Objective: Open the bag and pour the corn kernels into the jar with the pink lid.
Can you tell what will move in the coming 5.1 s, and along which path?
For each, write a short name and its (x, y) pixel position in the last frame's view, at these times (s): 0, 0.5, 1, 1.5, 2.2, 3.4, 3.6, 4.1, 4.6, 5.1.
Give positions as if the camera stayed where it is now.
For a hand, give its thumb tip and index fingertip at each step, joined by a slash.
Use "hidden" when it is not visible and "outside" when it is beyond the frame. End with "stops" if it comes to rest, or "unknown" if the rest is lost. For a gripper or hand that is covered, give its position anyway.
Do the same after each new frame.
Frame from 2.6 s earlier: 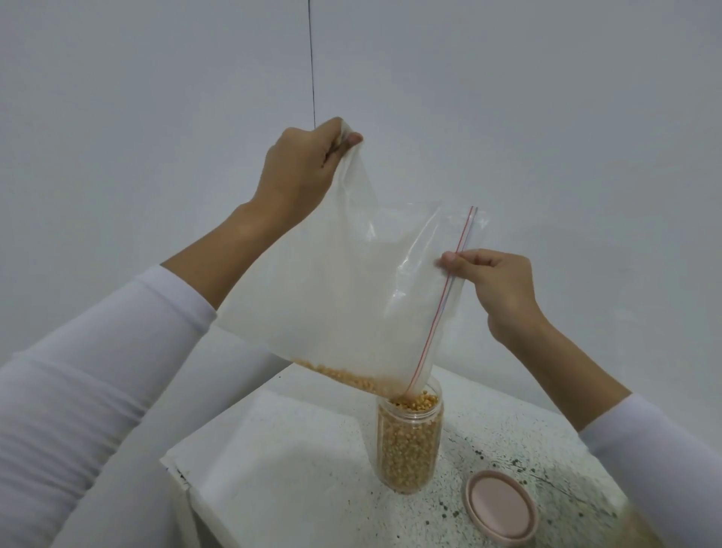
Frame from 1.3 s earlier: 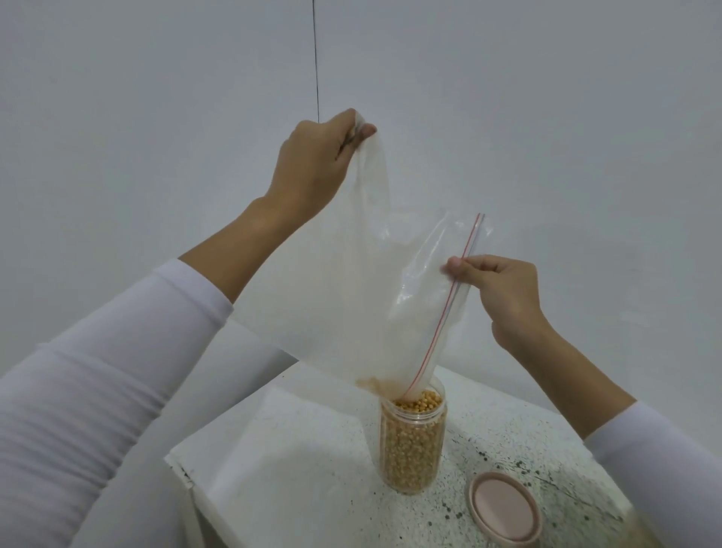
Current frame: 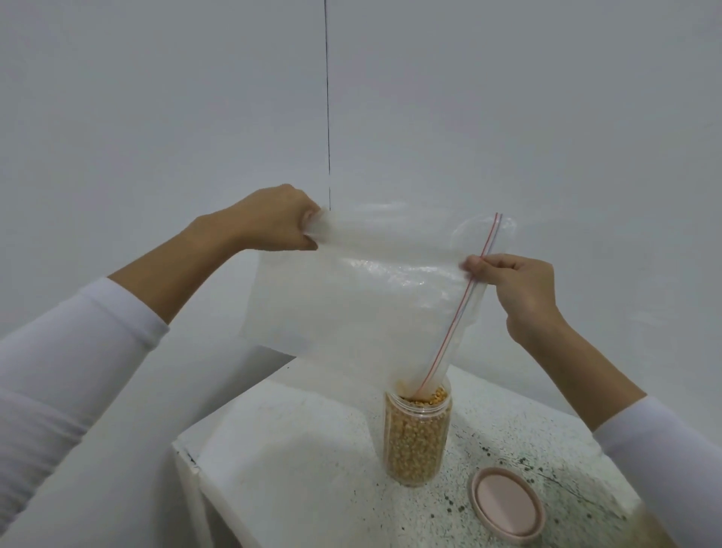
clear zip bag: (375, 292) (379, 302) (403, 307) (418, 306) (425, 299) (425, 291) (421, 284) (395, 301) (373, 321) (407, 265)
left hand: (316, 248)/(300, 235) (349, 304)/(341, 263) (347, 289)/(358, 294) (390, 300)/(375, 296) (406, 295)/(399, 287) (402, 283)/(392, 283) (396, 279)/(386, 281) (363, 284)/(355, 279) (300, 240)/(303, 255) (329, 238)/(325, 215)
right hand: (463, 254)/(466, 257) (463, 263)/(464, 265) (475, 265)/(472, 270) (482, 260)/(478, 265) (490, 263)/(487, 266) (496, 251)/(494, 256) (490, 242)/(487, 247) (471, 236)/(467, 242) (447, 251)/(445, 256) (479, 225)/(480, 221)

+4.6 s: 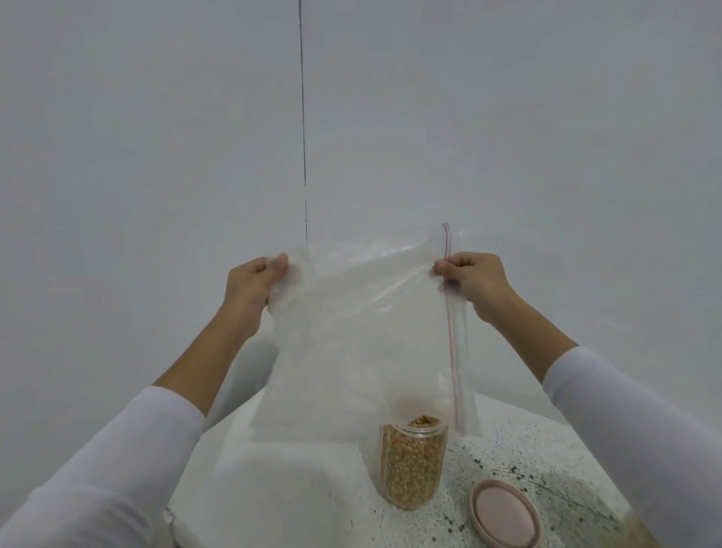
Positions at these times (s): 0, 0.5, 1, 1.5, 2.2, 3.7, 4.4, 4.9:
clear zip bag: (367, 337) (397, 278) (396, 292) (385, 275) (386, 261) (382, 246) (386, 263) (398, 251)
left hand: (288, 254)/(291, 270) (325, 253)/(316, 228) (319, 276)/(325, 304) (307, 257)/(302, 265) (304, 224)/(301, 234) (296, 199)/(297, 211) (309, 209)/(309, 221) (344, 315)/(355, 264)
right hand: (438, 263)/(437, 268) (467, 237)/(469, 234) (472, 238)/(474, 235) (482, 240)/(486, 237) (493, 266)/(493, 260) (488, 266)/(485, 258) (487, 283)/(485, 275) (490, 249)/(495, 240)

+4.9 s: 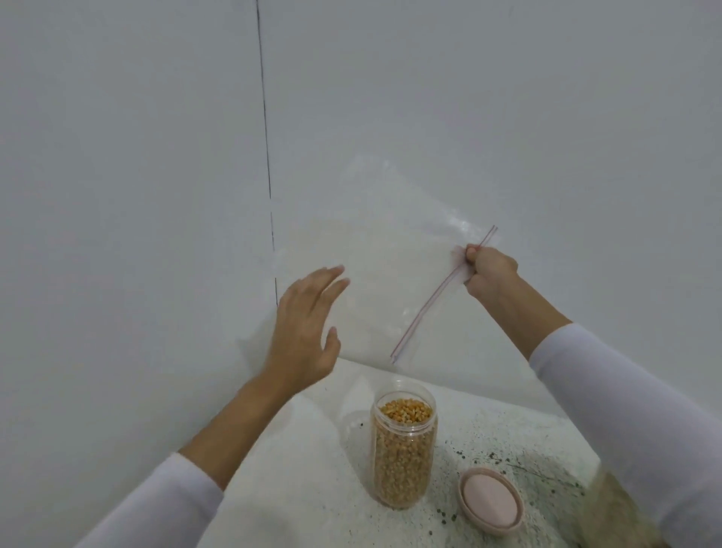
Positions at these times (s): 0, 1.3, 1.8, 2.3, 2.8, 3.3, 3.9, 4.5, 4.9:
clear zip bag: (378, 262) outside outside outside outside outside outside outside outside
left hand: (335, 327)/(344, 277) (644, 205)/(654, 213) outside outside outside outside outside outside outside
right hand: (461, 256)/(467, 248) outside outside outside outside outside outside outside outside

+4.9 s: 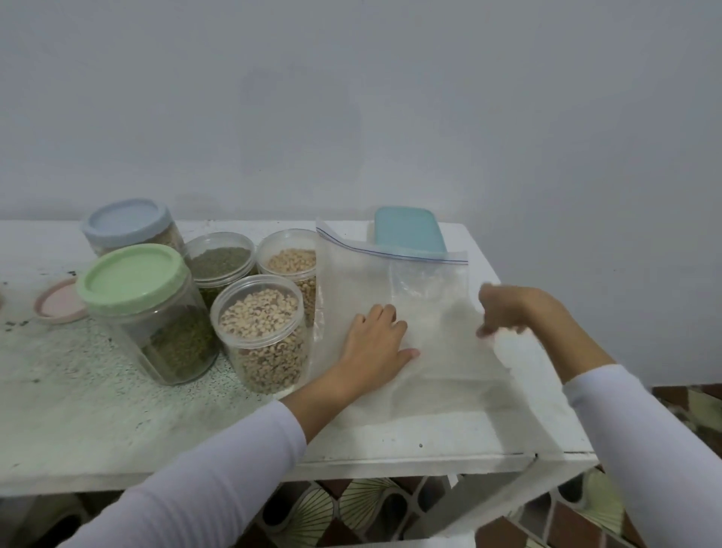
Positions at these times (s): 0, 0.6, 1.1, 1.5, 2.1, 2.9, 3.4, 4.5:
clear zip bag: (400, 316) (405, 327) (412, 331) (416, 340) (417, 340) (405, 346) stops
clear jar of tan soybeans: (292, 271) (292, 271) (292, 271) (292, 271) (292, 271) (304, 270) (305, 244) (291, 257)
left hand: (416, 345)/(397, 334) (408, 338)/(388, 304) (422, 324)/(409, 288) (431, 317)/(412, 296) (429, 312)/(399, 286) (314, 280)/(317, 214) (323, 247)/(321, 179) (312, 191)/(300, 165)
right hand: (478, 333)/(485, 310) (414, 328)/(432, 299) (424, 288)/(436, 278) (420, 257)/(420, 247) (442, 260)/(430, 257) (328, 329)/(332, 293) (313, 341)/(312, 297) (301, 266)/(301, 260)

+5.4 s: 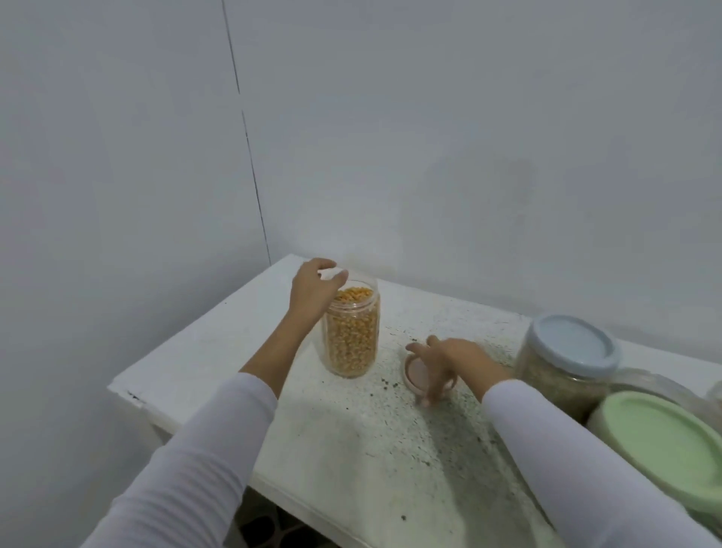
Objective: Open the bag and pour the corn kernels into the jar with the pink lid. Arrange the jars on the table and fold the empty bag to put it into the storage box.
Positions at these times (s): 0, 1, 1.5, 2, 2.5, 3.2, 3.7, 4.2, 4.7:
jar of corn kernels: (351, 328) (343, 328) (344, 330) (347, 333) (344, 335) (340, 326) (402, 286) (534, 288) (554, 286)
pink lid: (428, 374) (339, 284) (337, 286) (337, 286) (333, 285) (348, 287) (411, 245) (543, 257) (564, 258)
grain jar with blue lid: (561, 371) (561, 371) (561, 371) (561, 371) (561, 371) (540, 375) (544, 346) (608, 301) (610, 298)
left hand: (343, 270)/(337, 266) (324, 270)/(348, 277) (301, 272)/(337, 279) (308, 282)/(335, 295) (316, 285)/(330, 289) (363, 326)/(376, 268) (427, 275)/(434, 228) (556, 289)/(553, 232) (577, 286)/(575, 247)
right hand: (424, 402)/(408, 344) (341, 317)/(350, 284) (322, 312)/(345, 294) (317, 303)/(344, 266) (304, 290)/(319, 268) (525, 357)/(502, 297) (551, 347)/(520, 284) (592, 281)/(614, 242) (606, 306)/(606, 255)

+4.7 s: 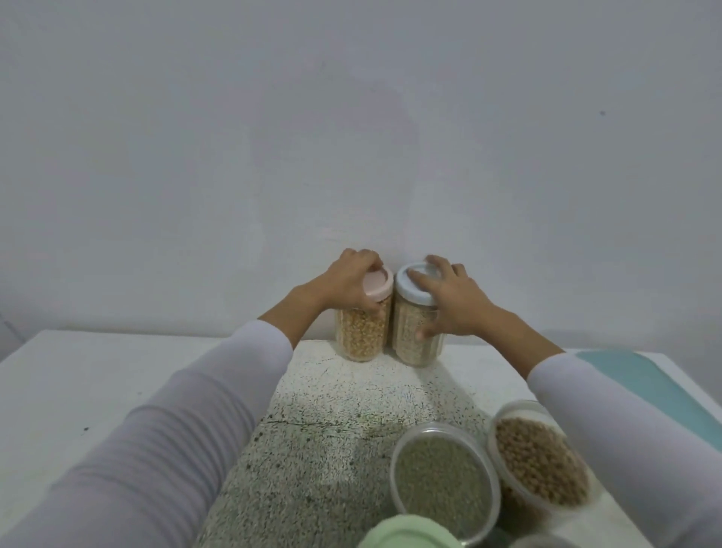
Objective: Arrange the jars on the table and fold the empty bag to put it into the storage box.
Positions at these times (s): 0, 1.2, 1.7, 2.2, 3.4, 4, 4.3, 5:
jar with green lid: (408, 537) (379, 547) (494, 302) (475, 314) (487, 311) stops
clear jar of green mung beans: (443, 488) (443, 488) (443, 488) (443, 488) (502, 380) (511, 387) stops
clear jar of tan soybeans: (538, 469) (538, 469) (538, 469) (538, 469) (538, 466) (472, 464) (410, 457) (356, 413)
clear jar of black-eyed peas: outside outside outside outside outside outside outside (452, 498)
left hand: (385, 315)/(380, 266) (325, 334)/(305, 284) (363, 365)/(363, 347) (381, 495)/(425, 407) (503, 401)/(470, 335) (452, 375)/(443, 358) (439, 482)/(433, 384) (381, 418)/(356, 351)
right hand: (416, 330)/(409, 270) outside/(315, 487) (485, 295)/(471, 229) (461, 306)/(492, 264) (551, 454)/(538, 441) (477, 416)/(476, 438) (443, 445)/(431, 418) (476, 525)/(446, 445)

